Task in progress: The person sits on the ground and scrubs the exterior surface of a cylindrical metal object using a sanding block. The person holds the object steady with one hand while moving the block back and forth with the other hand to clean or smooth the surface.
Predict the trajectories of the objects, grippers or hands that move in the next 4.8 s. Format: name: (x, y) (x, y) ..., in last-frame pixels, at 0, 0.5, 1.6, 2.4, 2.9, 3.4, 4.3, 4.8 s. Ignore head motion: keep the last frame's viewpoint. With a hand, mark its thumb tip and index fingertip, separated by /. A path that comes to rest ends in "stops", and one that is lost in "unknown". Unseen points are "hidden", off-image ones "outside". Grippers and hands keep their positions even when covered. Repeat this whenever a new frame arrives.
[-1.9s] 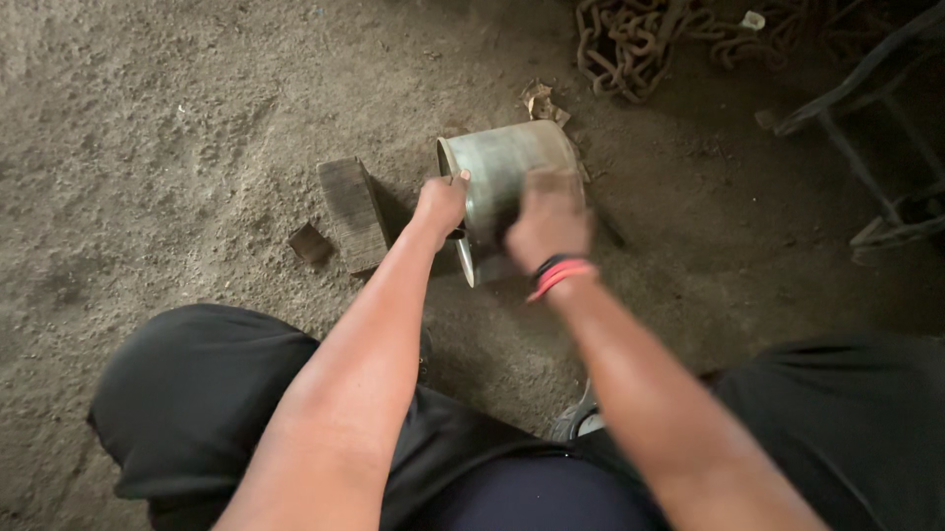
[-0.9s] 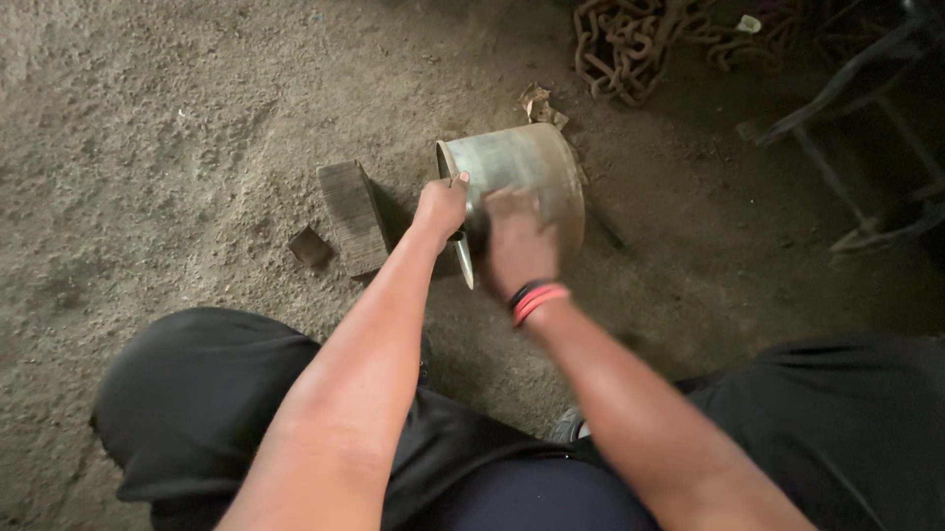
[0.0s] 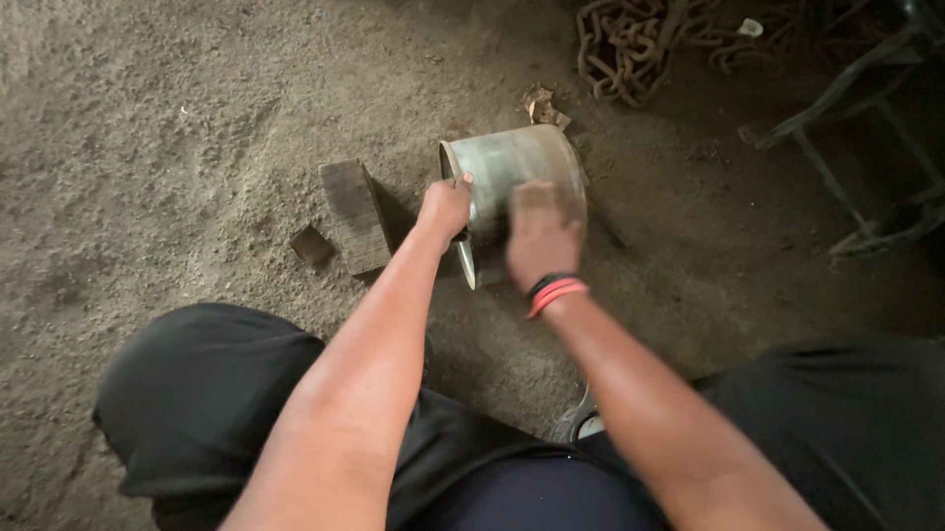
small dark sanding block: (533, 207) (537, 200) (508, 214) (561, 191) (542, 201) (515, 211) stops
right hand: (518, 227)/(521, 180) (525, 216)/(526, 172) (498, 232)/(497, 192) (542, 217)/(555, 169) (526, 223)/(534, 180) (506, 223)/(507, 186) (499, 240)/(505, 195) (507, 228)/(509, 192)

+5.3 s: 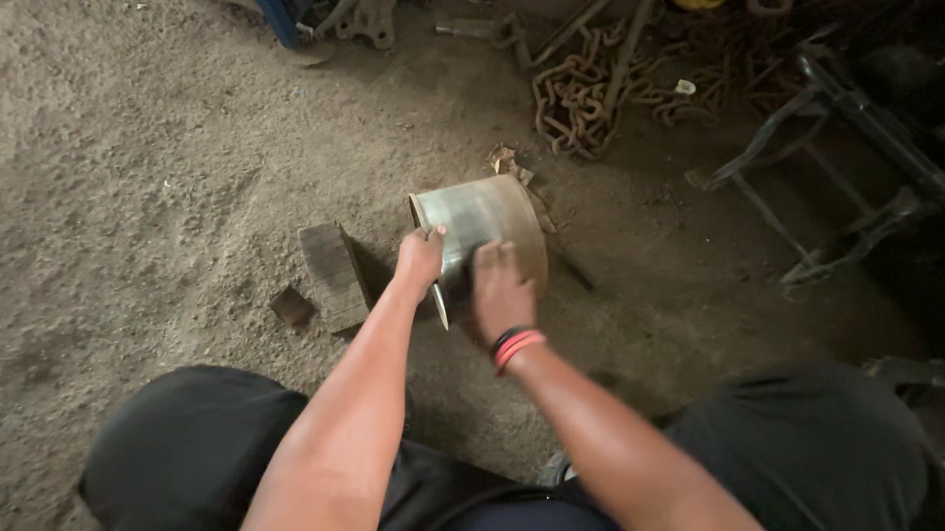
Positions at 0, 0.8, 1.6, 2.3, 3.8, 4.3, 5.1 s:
small dark sanding block: (492, 263) (531, 250) (473, 280) (538, 240) (520, 242) (503, 245) (503, 250)
right hand: (486, 280)/(484, 242) (503, 277)/(520, 233) (469, 310)/(477, 263) (514, 265)/(532, 223) (504, 259)/(512, 218) (492, 251)/(495, 214) (495, 268)/(497, 229)

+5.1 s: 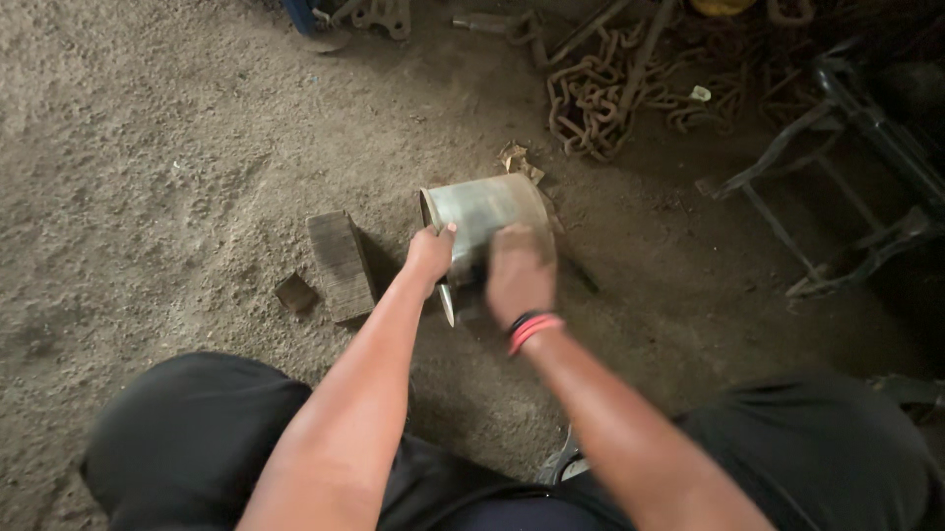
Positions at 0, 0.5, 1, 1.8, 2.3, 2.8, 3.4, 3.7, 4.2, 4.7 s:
small dark sanding block: (511, 248) (531, 243) (542, 238) (467, 270) (467, 278) (467, 286) (489, 269) (509, 256) (514, 254) (524, 251)
right hand: (503, 265)/(506, 226) (514, 256)/(524, 217) (522, 259)/(537, 217) (461, 294)/(467, 250) (460, 314)/(464, 264) (459, 323)/(464, 268) (469, 300)/(484, 249) (499, 263)/(507, 228) (503, 270)/(507, 231) (510, 260)/(519, 227)

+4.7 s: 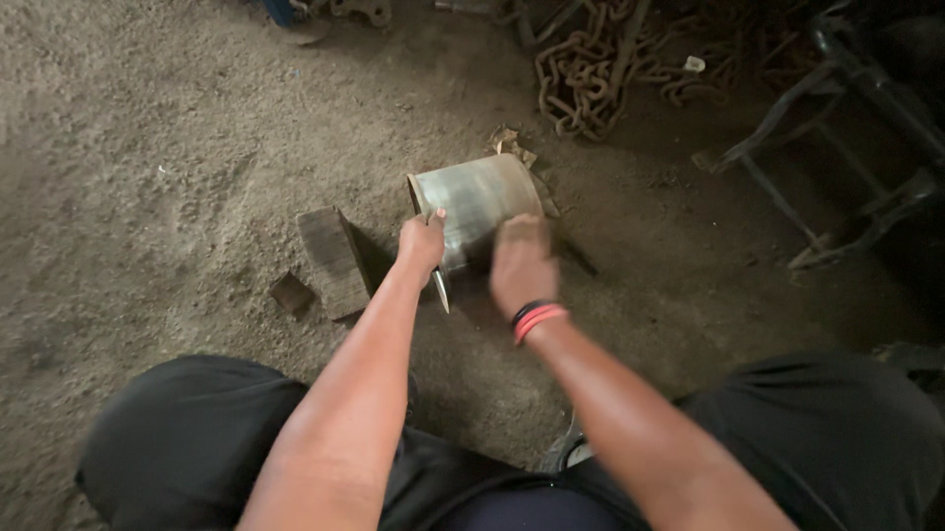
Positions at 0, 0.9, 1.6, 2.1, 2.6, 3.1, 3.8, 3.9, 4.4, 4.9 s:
small dark sanding block: (518, 237) (532, 224) (492, 242) (512, 234) (533, 227) (541, 222) (466, 262) (466, 264) (462, 265) (504, 235)
right hand: (504, 247)/(512, 213) (515, 252)/(523, 207) (489, 258)/(486, 220) (500, 246)/(501, 205) (515, 251)/(524, 207) (520, 244)/(531, 199) (467, 280)/(463, 239) (463, 291)/(459, 247) (449, 308)/(447, 258) (494, 261)/(493, 216)

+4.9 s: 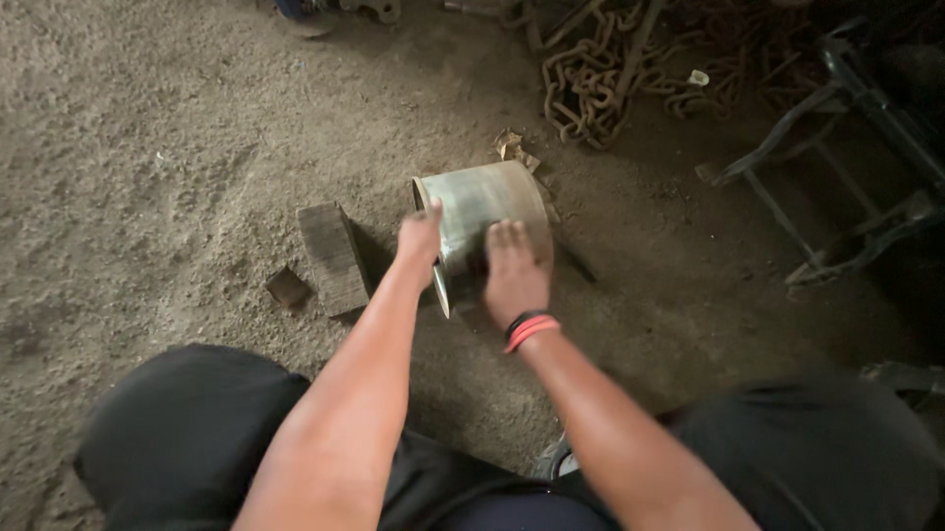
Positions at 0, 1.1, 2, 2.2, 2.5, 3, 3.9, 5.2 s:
small dark sanding block: (505, 243) (506, 220) (524, 226) (518, 247) (519, 247) hidden hidden (515, 228)
left hand: (437, 203)/(442, 221) (438, 175)/(440, 196) (446, 199)/(448, 228) (444, 200)/(445, 233) (441, 185)/(430, 201) (446, 209)/(431, 225) (445, 206)/(427, 221) (451, 170)/(436, 183)
right hand: (493, 268)/(495, 224) (481, 236)/(488, 199) (496, 238)/(515, 203) (491, 263)/(511, 225) (494, 266)/(506, 227) (489, 193)/(494, 189) (477, 180)/(489, 188) (487, 240)/(504, 206)

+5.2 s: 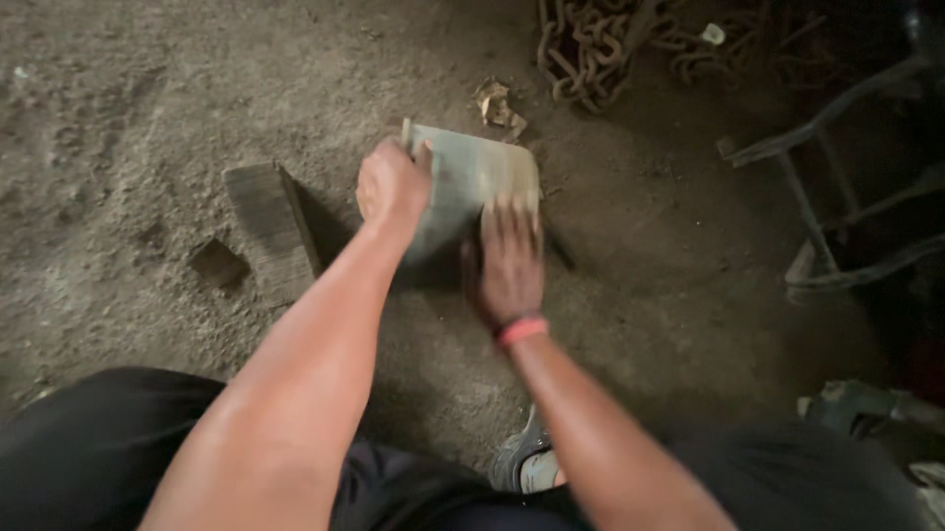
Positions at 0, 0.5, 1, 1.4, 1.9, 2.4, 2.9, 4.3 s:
cylindrical metal drum: (465, 209) (465, 206) (459, 229) (461, 210) (466, 239) (465, 220) (463, 227) (462, 241)
small dark sanding block: (503, 229) (510, 209) (510, 226) (510, 240) (510, 243) (510, 247) (514, 195) (476, 175)
left hand: (427, 141)/(406, 154) (424, 129)/(407, 146) (418, 177)/(398, 195) (421, 129)/(403, 146) (417, 192)/(397, 210) (425, 152)/(405, 166) (417, 178)/(401, 193) (418, 199)/(398, 218)
right hand: (469, 240)/(492, 200) (493, 225)/(501, 177) (480, 159)/(493, 157) (477, 249)/(503, 207) (484, 169)/(498, 174) (473, 265)/(501, 219) (482, 197)/(503, 166) (442, 174)/(468, 175)

